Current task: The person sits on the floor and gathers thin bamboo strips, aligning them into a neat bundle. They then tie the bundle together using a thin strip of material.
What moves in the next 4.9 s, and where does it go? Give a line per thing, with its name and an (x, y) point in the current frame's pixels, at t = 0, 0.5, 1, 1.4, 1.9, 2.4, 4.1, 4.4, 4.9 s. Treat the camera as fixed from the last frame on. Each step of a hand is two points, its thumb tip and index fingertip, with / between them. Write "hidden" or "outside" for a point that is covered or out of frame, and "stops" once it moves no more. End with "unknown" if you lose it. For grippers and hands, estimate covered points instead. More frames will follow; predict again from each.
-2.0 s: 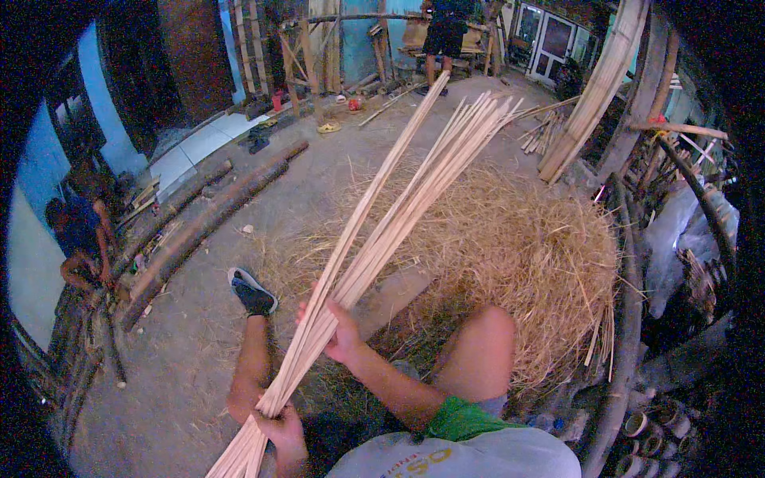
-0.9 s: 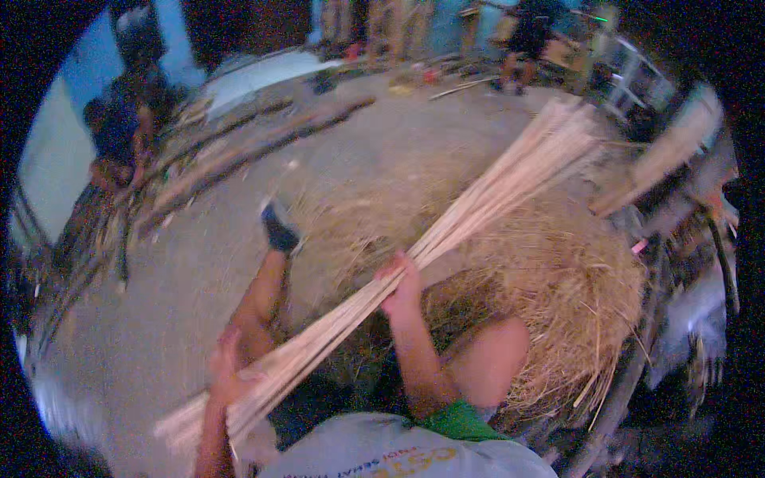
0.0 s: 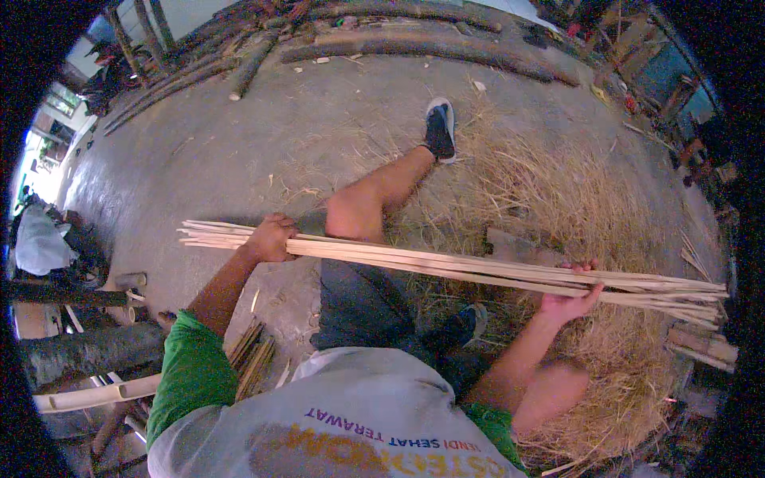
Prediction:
bundle of thin bamboo strips: (442, 265) (418, 267) (442, 273) (515, 263) (502, 249) (520, 243) (554, 264) (540, 248) (432, 226)
left hand: (296, 258)/(298, 235) (313, 269)/(314, 235) (281, 261)/(284, 234) (290, 258)/(291, 233) (383, 250)/(392, 220) (296, 266)/(308, 205) (331, 256)/(326, 231) (337, 251)/(351, 205) (231, 222)/(267, 185)
right hand: (599, 284)/(593, 261) (607, 291)/(606, 270) (604, 288)/(602, 271) (624, 266)/(618, 256) (542, 276)/(527, 242) (525, 230)/(517, 232) (557, 261)/(547, 250) (546, 240)/(533, 232) (562, 242)/(554, 237)

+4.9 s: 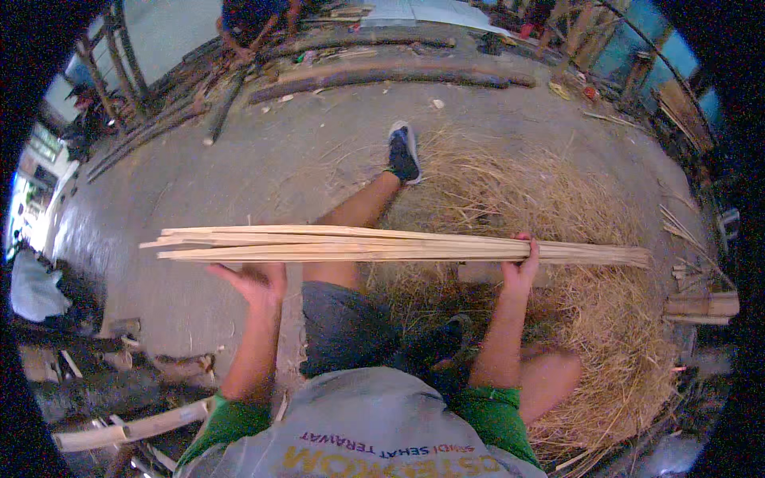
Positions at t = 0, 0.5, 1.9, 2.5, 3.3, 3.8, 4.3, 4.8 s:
bundle of thin bamboo strips: (400, 246) (365, 263) (410, 285) (414, 291) stops
left hand: (212, 266)/(241, 228) (205, 248)/(229, 229) (222, 281)/(240, 253) (252, 274)/(269, 297) (185, 320)/(192, 316) (233, 263)/(238, 262) (296, 284)/(289, 284) (305, 283)/(301, 276)
right hand: (532, 239)/(524, 235) (453, 240)/(476, 210) (385, 292)/(390, 256) (388, 295)/(392, 279) (381, 274)/(389, 260) (373, 257)/(375, 249) (366, 282)/(372, 278) (402, 240)/(405, 241)

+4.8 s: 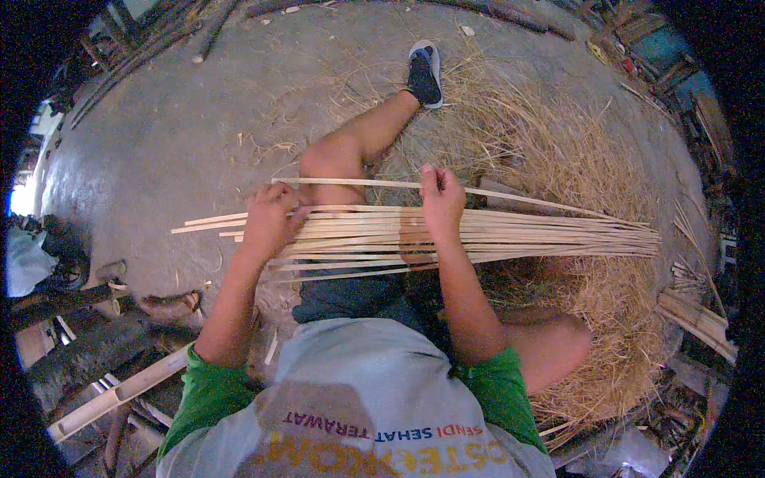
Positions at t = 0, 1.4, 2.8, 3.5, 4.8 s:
bundle of thin bamboo strips: (424, 233) (430, 236) (410, 236) (404, 233) (415, 235)
left hand: (305, 212)/(300, 203) (346, 231)/(341, 217) (333, 249)/(330, 240) (237, 227)/(247, 234) (282, 212)/(273, 206)
right hand: (422, 172)/(423, 172) (412, 225)/(420, 219) (377, 258)/(383, 250) (381, 255)/(386, 248) (367, 245)/(370, 222)

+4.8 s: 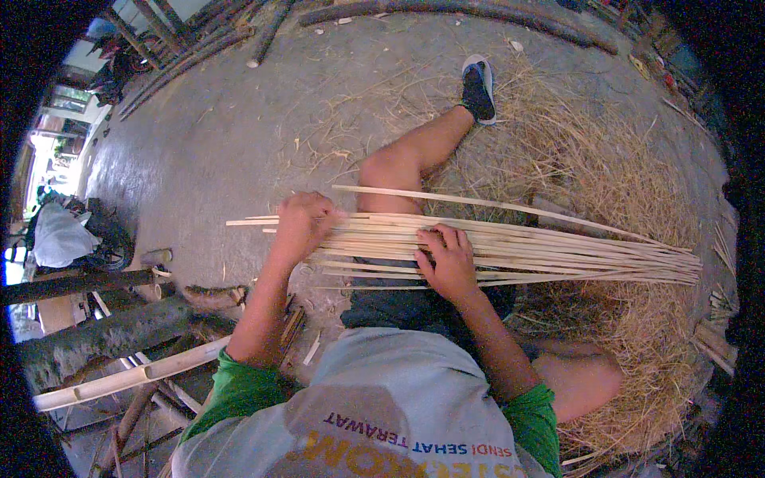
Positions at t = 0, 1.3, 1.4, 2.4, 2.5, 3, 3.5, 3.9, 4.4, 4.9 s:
bundle of thin bamboo strips: (466, 249) (455, 245) (457, 246) (444, 244) (449, 242) (452, 240) (457, 246) (467, 244) (482, 246) (489, 244)
left hand: (337, 216)/(328, 210) (358, 214)/(355, 203) (359, 212)/(355, 204) (232, 190)/(261, 188) (235, 188)/(271, 184) (231, 186)/(270, 181) (252, 186)/(284, 187) (266, 184)/(288, 189) (276, 191)/(275, 208) (270, 192)/(269, 209)
right hand: (419, 255)/(423, 232) (438, 222)/(442, 217) (428, 211)/(434, 209) (441, 211)/(443, 207) (444, 205)/(447, 198) (462, 206)/(467, 194) (430, 226)/(435, 216) (427, 203)/(431, 193) (465, 214)/(470, 208) (407, 195)/(410, 196)

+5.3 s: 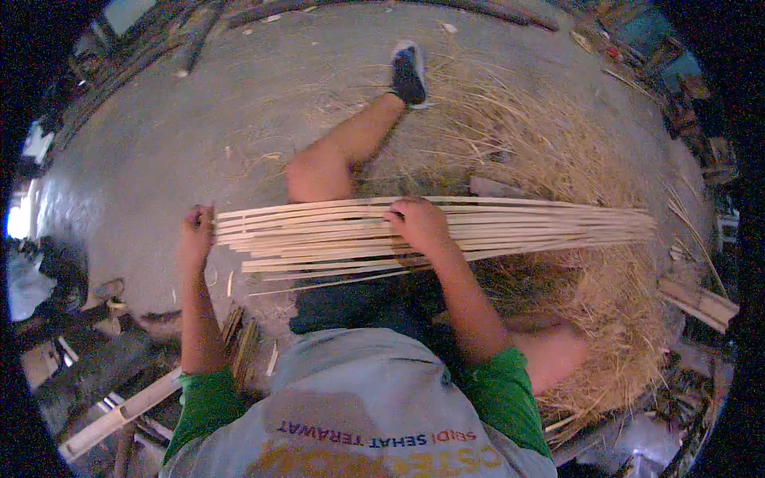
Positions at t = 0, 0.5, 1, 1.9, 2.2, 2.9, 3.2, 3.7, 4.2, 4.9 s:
left hand: (209, 205)/(213, 217) (211, 205)/(214, 222) (209, 205)/(214, 220) (191, 199)/(216, 200) (180, 201)/(213, 196) (166, 226)/(200, 198) (189, 233)/(220, 207) (232, 233)/(253, 236) (231, 235)/(247, 241) (229, 236)/(248, 233)
right hand: (385, 216)/(395, 212) (384, 223)/(390, 217) (386, 208)/(394, 203) (372, 221)/(376, 215) (355, 215)/(360, 208) (362, 200)/(364, 194) (356, 199)/(361, 195) (347, 237)/(357, 228) (348, 220)/(356, 217) (338, 231)/(344, 225)

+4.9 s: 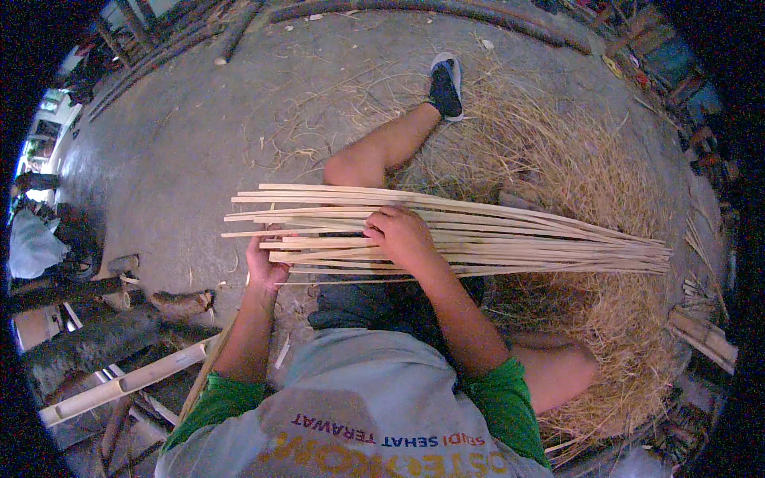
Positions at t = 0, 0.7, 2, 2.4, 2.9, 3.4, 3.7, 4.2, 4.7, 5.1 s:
left hand: (257, 225)/(277, 225) (252, 224)/(277, 222) (252, 230)/(285, 233) (263, 229)/(290, 233) (284, 240)/(289, 239) (273, 247)/(279, 249) (308, 252)/(317, 251) (284, 231)/(300, 234) (271, 215)/(287, 216) (254, 200)/(270, 201)
right hand: (368, 232)/(374, 228) (296, 231)/(301, 219) (353, 229)/(356, 219) (345, 213)/(349, 201) (369, 242)/(375, 235) (366, 235)/(371, 227) (372, 230)/(377, 223) (417, 201)/(419, 198) (414, 227)/(421, 215) (389, 212)/(396, 203)

